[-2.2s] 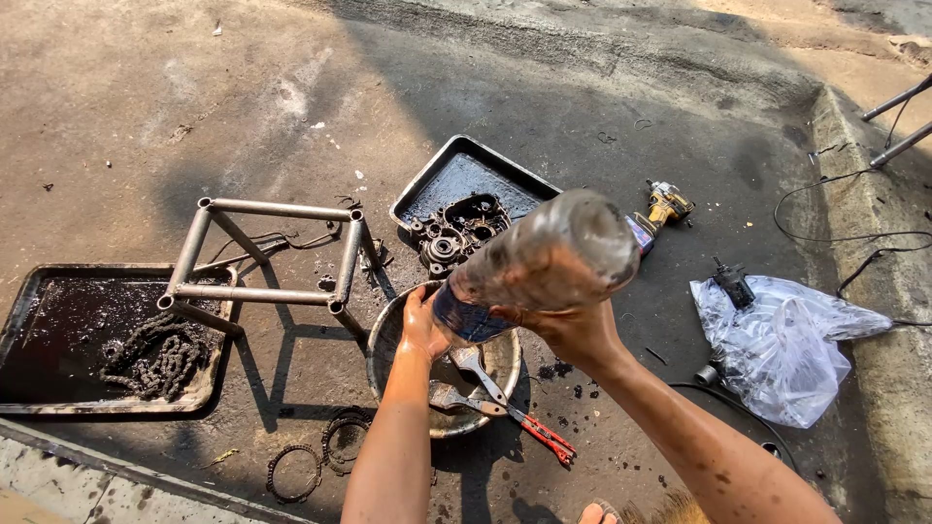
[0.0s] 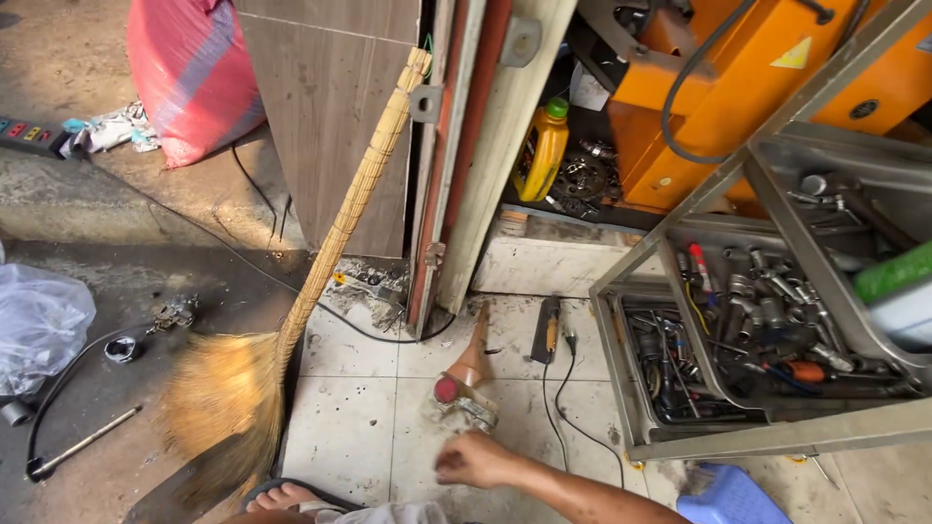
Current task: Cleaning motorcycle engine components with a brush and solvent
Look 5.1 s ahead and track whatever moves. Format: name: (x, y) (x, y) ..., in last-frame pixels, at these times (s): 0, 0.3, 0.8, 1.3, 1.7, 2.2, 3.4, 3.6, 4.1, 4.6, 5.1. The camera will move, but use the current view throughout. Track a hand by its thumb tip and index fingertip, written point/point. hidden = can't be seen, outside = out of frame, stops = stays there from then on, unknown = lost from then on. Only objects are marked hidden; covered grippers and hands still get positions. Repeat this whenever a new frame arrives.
small cream bottle cap: hidden hidden outside outside (154, 466) stops
red screw cap: (446, 390) (446, 390) (446, 390) (446, 390) (446, 390) (446, 390) (495, 443) (455, 449) (452, 419) (449, 426) (451, 433)
left hand: outside/(65, 512) outside outside outside outside outside outside outside outside outside outside
right hand: (443, 477)/(441, 468) (253, 517)/(246, 507) outside outside outside (474, 435)/(473, 394) (508, 441)/(489, 416) (462, 447)/(466, 423) (451, 422)/(459, 396) (447, 434)/(457, 404) (451, 437)/(460, 409)

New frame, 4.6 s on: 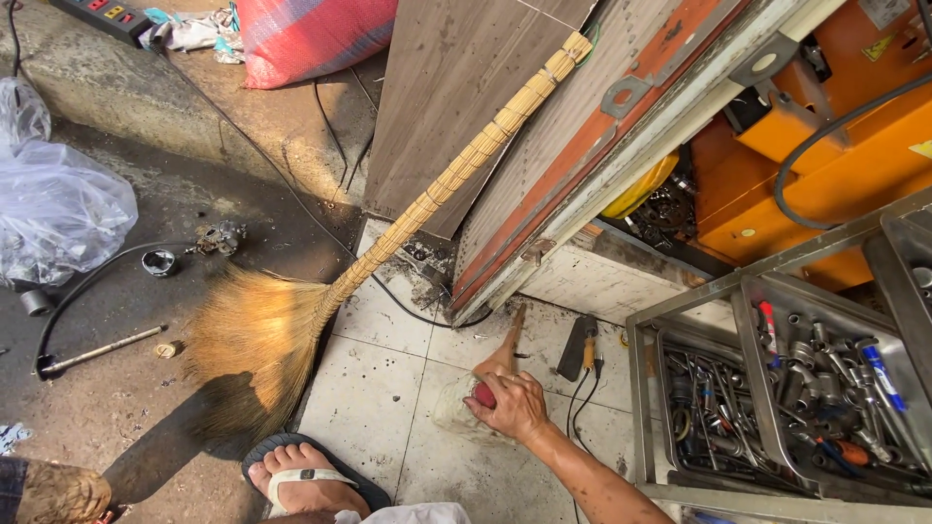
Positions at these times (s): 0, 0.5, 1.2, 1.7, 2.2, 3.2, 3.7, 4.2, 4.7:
clear plastic bottle with dark label: (41, 492) (33, 498) (12, 515) (12, 520) outside outside outside outside outside
off-white plastic jerrycan: (463, 410) (463, 410) (463, 410) (463, 410) (463, 410) hidden hidden (368, 360) outside
orange plastic funnel: (502, 357) (502, 357) (502, 357) (502, 357) (506, 366) outside outside outside outside
left hand: (338, 494)/(294, 460) (347, 511)/(296, 461) (311, 484)/(288, 464) (308, 484)/(286, 472) outside outside outside outside outside
right hand: (467, 398)/(478, 371) (471, 402)/(481, 376) (472, 414)/(462, 395) (469, 396)/(466, 389) (516, 373)/(519, 363) outside unknown

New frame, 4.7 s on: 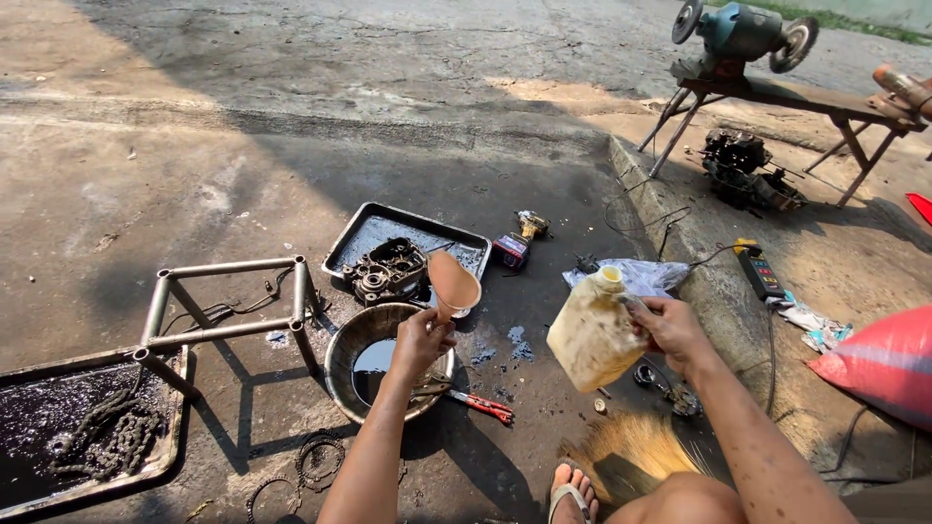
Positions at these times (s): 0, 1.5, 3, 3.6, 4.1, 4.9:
clear plastic bottle with dark label: (435, 371) (392, 378) (388, 377) stops
off-white plastic jerrycan: (597, 335) (504, 299) (505, 295) (507, 289) (502, 285) (497, 283)
orange plastic funnel: (451, 287) (435, 284) (433, 281) stops
left hand: (451, 325)/(450, 320) (428, 325)/(435, 313) (427, 321)/(433, 310) (427, 315)/(431, 303) stops
right hand: (630, 308)/(627, 312) (470, 271)/(468, 268) (473, 262)/(472, 263) (469, 261)/(470, 261) stops

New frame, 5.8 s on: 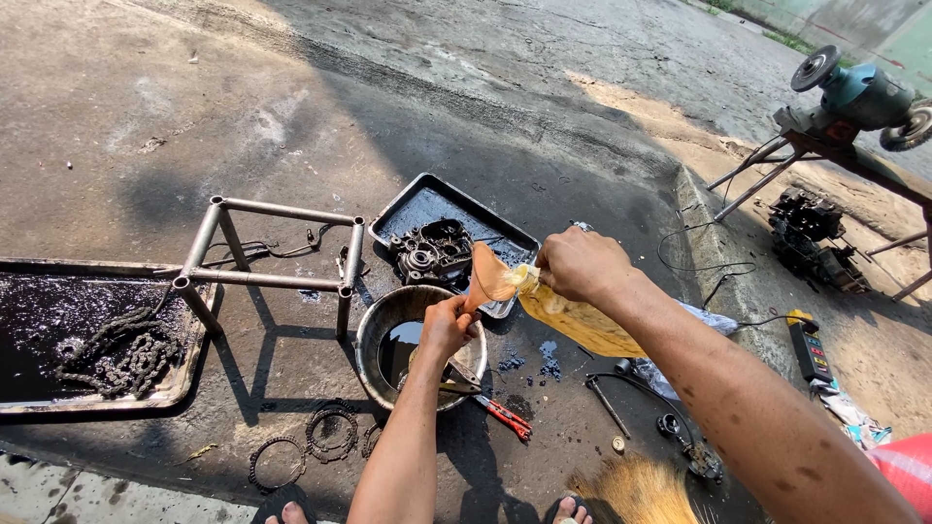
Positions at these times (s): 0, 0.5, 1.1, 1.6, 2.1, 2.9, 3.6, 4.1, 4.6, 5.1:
clear plastic bottle with dark label: (417, 361) (417, 361) (417, 360) (416, 359) (416, 359) (416, 358) (455, 351) (516, 349) (541, 354) (535, 362)
off-white plastic jerrycan: (585, 317) (584, 315) (584, 315) (585, 314) (586, 315) (586, 320) (576, 405) (598, 428) stops
orange plastic funnel: (486, 277) (487, 276) (486, 277) (487, 276) (490, 276) (489, 277) (486, 274) (540, 285) (563, 300) (553, 315)
left hand: (470, 316)/(475, 305) (468, 316)/(474, 303) (467, 317)/(475, 305) (467, 316)/(473, 302) (469, 317)/(475, 303) (468, 316)/(475, 302) (476, 311)/(481, 311) (535, 322)/(538, 326) (557, 333)/(558, 336) (550, 348)/(548, 349)
right hand: (544, 274)/(549, 277) (545, 276)/(550, 277) (545, 275)/(550, 275) (547, 274)/(552, 272) (546, 275)/(552, 274) (547, 278)/(553, 283) (590, 389)/(596, 377) (634, 418)/(637, 429) (632, 418)/(632, 394) (617, 410)/(618, 388)

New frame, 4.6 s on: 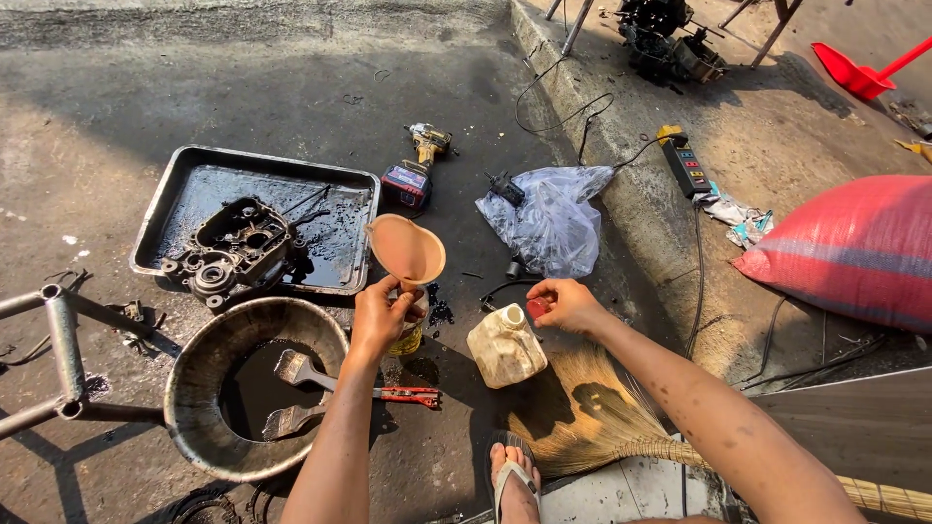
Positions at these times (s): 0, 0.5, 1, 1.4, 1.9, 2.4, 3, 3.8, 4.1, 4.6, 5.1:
small cream bottle cap: (533, 356) (533, 356) (533, 356) (533, 356) (533, 356) (533, 356) (533, 356) (533, 356) (533, 356) (533, 356) (516, 341)
off-white plastic jerrycan: (505, 348) (505, 348) (505, 348) (505, 348) (505, 348) (505, 348) (505, 348) (584, 331) stops
red screw cap: (537, 309) (517, 310) (513, 316) (514, 310) (513, 321) (514, 313) (551, 305) (594, 295) stops
orange plastic funnel: (406, 252) (409, 270) (404, 269) (399, 268) (388, 269) (382, 268) (381, 273) (372, 278) (399, 293) (547, 210) (580, 290)
left hand: (416, 293)/(418, 296) (421, 306)/(420, 307) (420, 308)/(419, 308) (420, 308)/(418, 309) (417, 306)/(417, 304) (413, 304)/(416, 303) (412, 306)/(413, 309) (403, 304)/(404, 312) (408, 318)/(410, 318) (399, 309)/(394, 296) (396, 307)/(393, 289)
right hand: (539, 326)/(532, 299) (520, 326)/(516, 301) (529, 324)/(517, 320) (526, 326)/(515, 330) (522, 336)/(517, 313) (507, 324)/(526, 320) (503, 327)/(515, 322) (596, 319)/(598, 314) (514, 302)/(526, 251) (540, 219)/(571, 155) (539, 349)/(528, 334)

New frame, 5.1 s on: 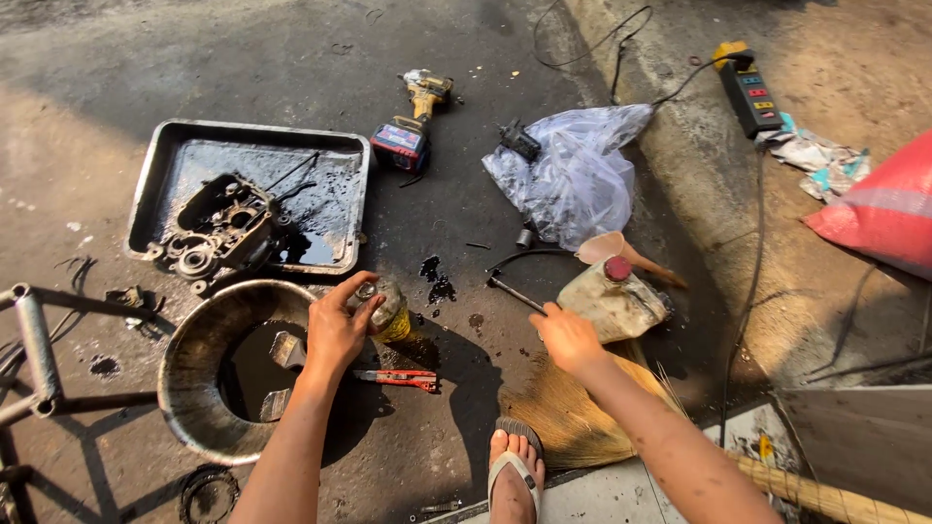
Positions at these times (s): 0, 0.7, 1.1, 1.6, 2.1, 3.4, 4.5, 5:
clear plastic bottle with dark label: (387, 316) (386, 333) (395, 324) (391, 324) (381, 326) (379, 328) (390, 280) (351, 303)
small cream bottle cap: (514, 330) (487, 310) (362, 310) hidden hidden (374, 319) (421, 268) hidden
oily engine crankcase half: (216, 231) (216, 231) (216, 231) (216, 231) (216, 231) (216, 231) (204, 239) (191, 252)
left hand: (380, 301)/(375, 281) (392, 328)/(393, 303) (406, 338)/(403, 299) (406, 333)/(402, 297) (405, 336)/(400, 297) (399, 342)/(398, 304) (240, 256)/(237, 262) (161, 267)/(164, 242)
right hand: (551, 329)/(539, 312) (483, 324)/(475, 302) (410, 313)/(389, 299) (383, 311)/(380, 317) (401, 324)/(379, 311) (393, 325)/(378, 298) (426, 284)/(421, 238) (351, 321)/(338, 290)

